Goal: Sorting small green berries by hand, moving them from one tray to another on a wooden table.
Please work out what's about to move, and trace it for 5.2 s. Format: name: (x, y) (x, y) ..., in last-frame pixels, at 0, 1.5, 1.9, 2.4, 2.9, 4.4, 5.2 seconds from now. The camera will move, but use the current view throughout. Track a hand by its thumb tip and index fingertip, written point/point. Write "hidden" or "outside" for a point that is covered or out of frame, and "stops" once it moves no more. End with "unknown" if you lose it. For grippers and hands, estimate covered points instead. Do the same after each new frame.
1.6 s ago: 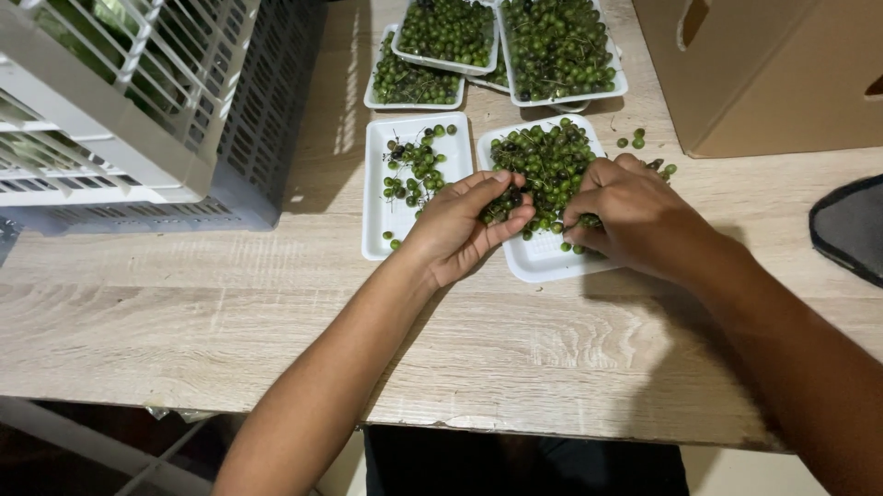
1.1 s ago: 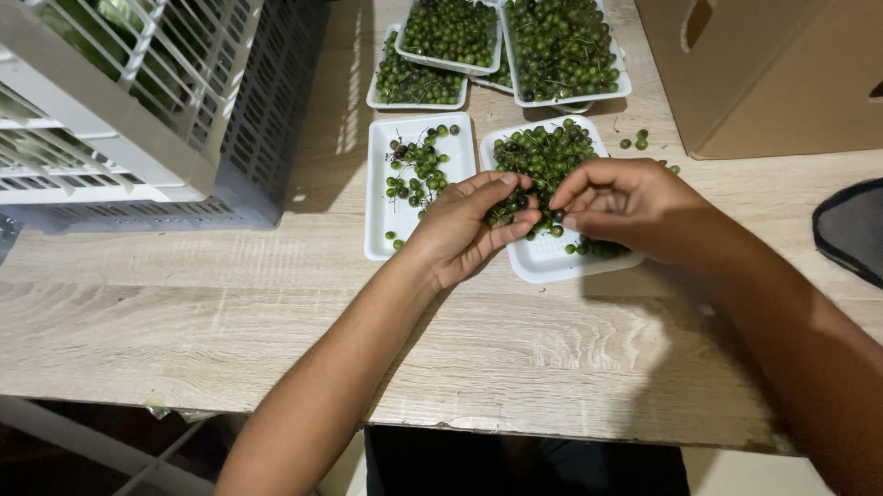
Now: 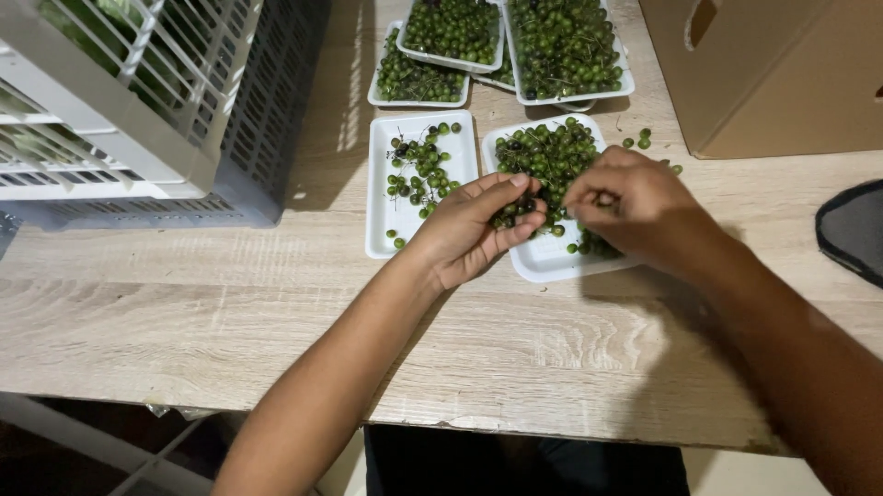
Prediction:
handful of green and dark berries: (513, 211) (522, 222) (443, 168) (370, 150) (394, 149) hidden hidden
left hand: (520, 182)/(538, 187) (540, 200)/(542, 195) (456, 141)/(461, 134) (401, 149)/(394, 155) (410, 138)/(426, 146) (533, 194)/(547, 166) (513, 182)/(518, 163)
right hand: (582, 218)/(574, 211) (550, 215)/(535, 189) (601, 165)/(585, 142) (609, 147)/(596, 135) (605, 152)/(591, 143) (564, 208)/(556, 178) (669, 145)/(667, 155)

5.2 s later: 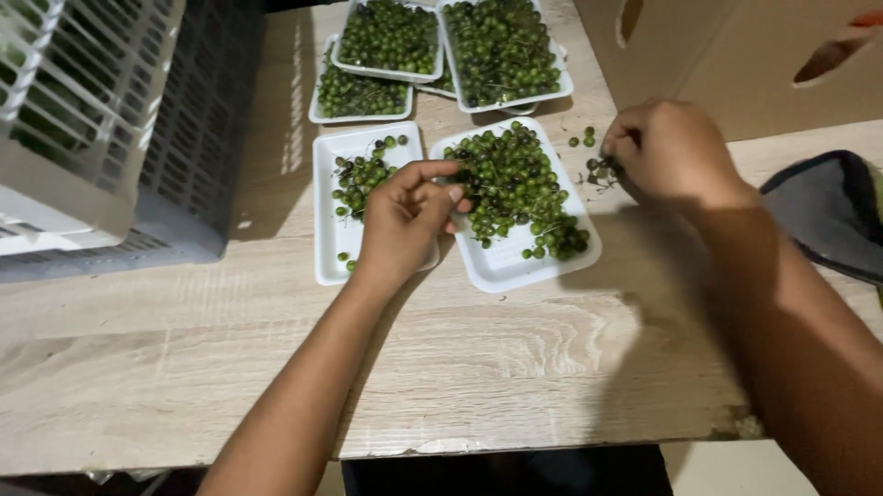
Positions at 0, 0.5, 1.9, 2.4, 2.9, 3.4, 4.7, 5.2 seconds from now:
left hand: (459, 192)/(461, 172) (447, 186)/(458, 189) (456, 180)/(475, 179) (416, 168)/(458, 181) (413, 162)/(452, 175) (418, 164)/(456, 177) (466, 199)/(492, 206) (471, 205)/(491, 205)
right hand: (610, 141)/(609, 151) (586, 156)/(574, 175) (512, 217)/(509, 213) (512, 216)/(492, 209) (513, 236)/(489, 240) (503, 237)/(495, 237) (508, 223)/(493, 214) (536, 192)/(518, 194)

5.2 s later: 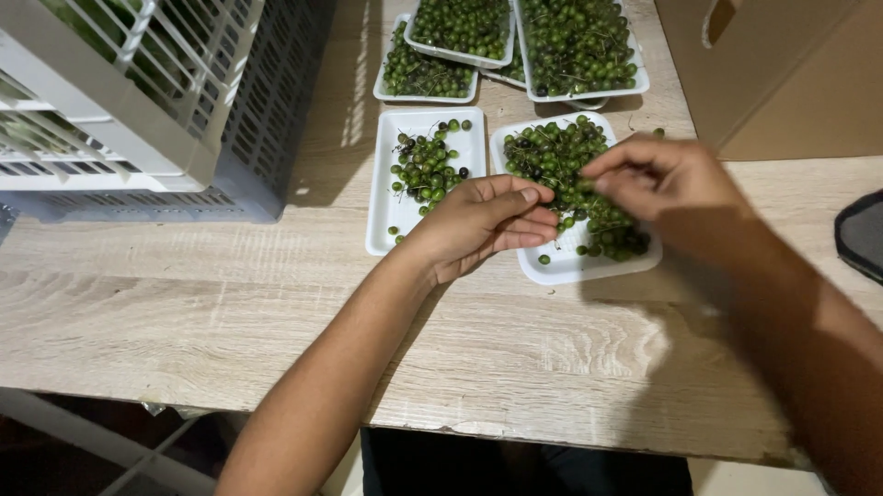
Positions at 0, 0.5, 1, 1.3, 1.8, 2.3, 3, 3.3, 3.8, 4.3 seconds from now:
left hand: (535, 196)/(553, 199) (535, 197)/(552, 198) (481, 148)/(509, 157) (487, 152)/(516, 164) (511, 163)/(542, 183) (519, 167)/(557, 194) (505, 161)/(539, 178) (496, 152)/(531, 169) stops
right hand: (607, 189)/(586, 189) (669, 151)/(656, 155) (573, 221)/(563, 221) (569, 233)/(565, 235) (576, 207)/(563, 195) (573, 201)/(565, 191) (578, 229)/(578, 216) (558, 257)/(555, 262) (610, 192)/(599, 191) (662, 151)/(655, 151)

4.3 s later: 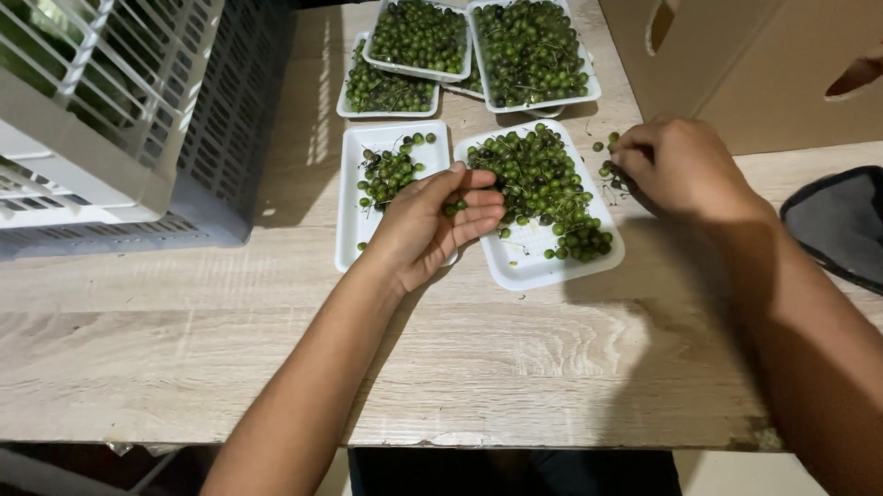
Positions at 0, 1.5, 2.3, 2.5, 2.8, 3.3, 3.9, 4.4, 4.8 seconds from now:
small handful of green berries: (454, 207) (491, 229) (353, 144) (356, 159) hidden hidden hidden hidden hidden
left hand: (461, 166)/(493, 179) (488, 178)/(525, 206) (328, 114)/(365, 113) (332, 118)/(371, 118) (341, 116)/(371, 109) (394, 139)/(406, 155) (476, 180)/(490, 193) (482, 184)/(497, 194) (470, 169)/(493, 180)
right hand: (616, 154)/(611, 153) (528, 217)/(513, 197) (536, 204)/(516, 186) (549, 188)/(529, 173) (557, 176)/(537, 163) (593, 195)/(586, 205) (576, 210)/(565, 215) (559, 222)/(537, 219) (547, 244)/(545, 244)

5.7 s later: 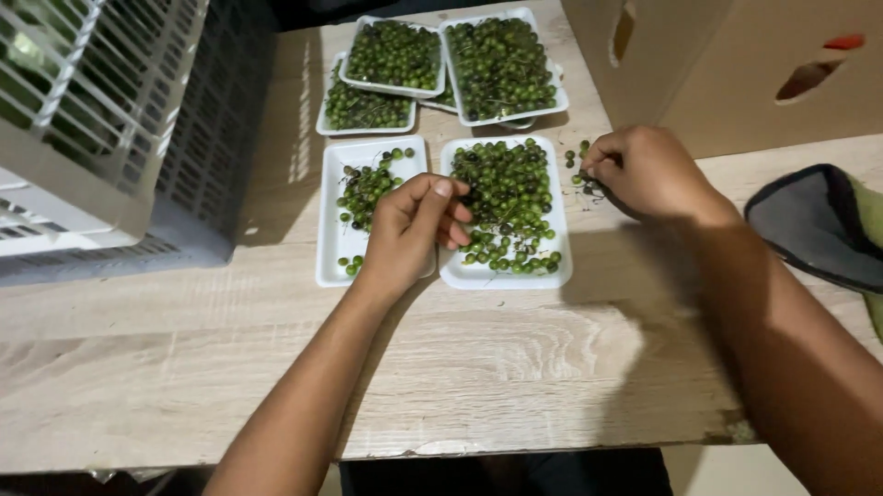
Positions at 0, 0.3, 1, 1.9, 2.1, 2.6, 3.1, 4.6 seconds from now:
left hand: (445, 184)/(468, 191) (443, 185)/(467, 192) (423, 170)/(450, 171) (435, 174)/(462, 177) (437, 175)/(468, 183) (454, 185)/(488, 203) (449, 180)/(497, 209) (471, 206)/(488, 210)
right hand: (598, 163)/(589, 171) (600, 173)/(602, 171) (502, 247)/(473, 235) (496, 249)/(484, 242) (496, 245)/(487, 232) (497, 229)/(491, 215) (487, 219)/(477, 203) (494, 239)/(484, 217)

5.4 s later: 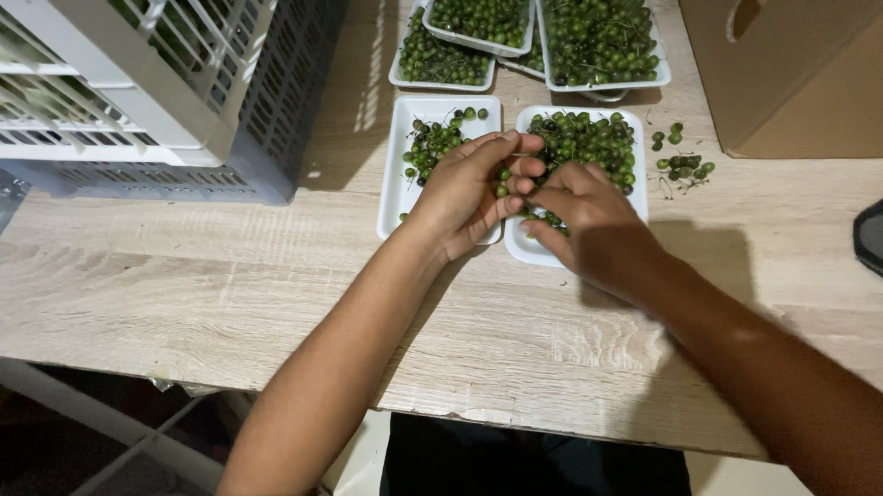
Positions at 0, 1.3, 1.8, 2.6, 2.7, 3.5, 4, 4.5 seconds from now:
left hand: (512, 139)/(540, 144) (495, 133)/(523, 146) (493, 127)/(522, 139) (524, 147)/(548, 162) (526, 146)/(548, 162) (520, 145)/(552, 164) (516, 140)/(547, 157) (529, 151)/(553, 167)
right hand: (532, 228)/(535, 210) (555, 213)/(549, 189) (541, 239)/(541, 225) (584, 194)/(563, 186) (581, 196)/(563, 182) (586, 192)/(572, 171) (572, 228)/(555, 216) (582, 196)/(568, 190)

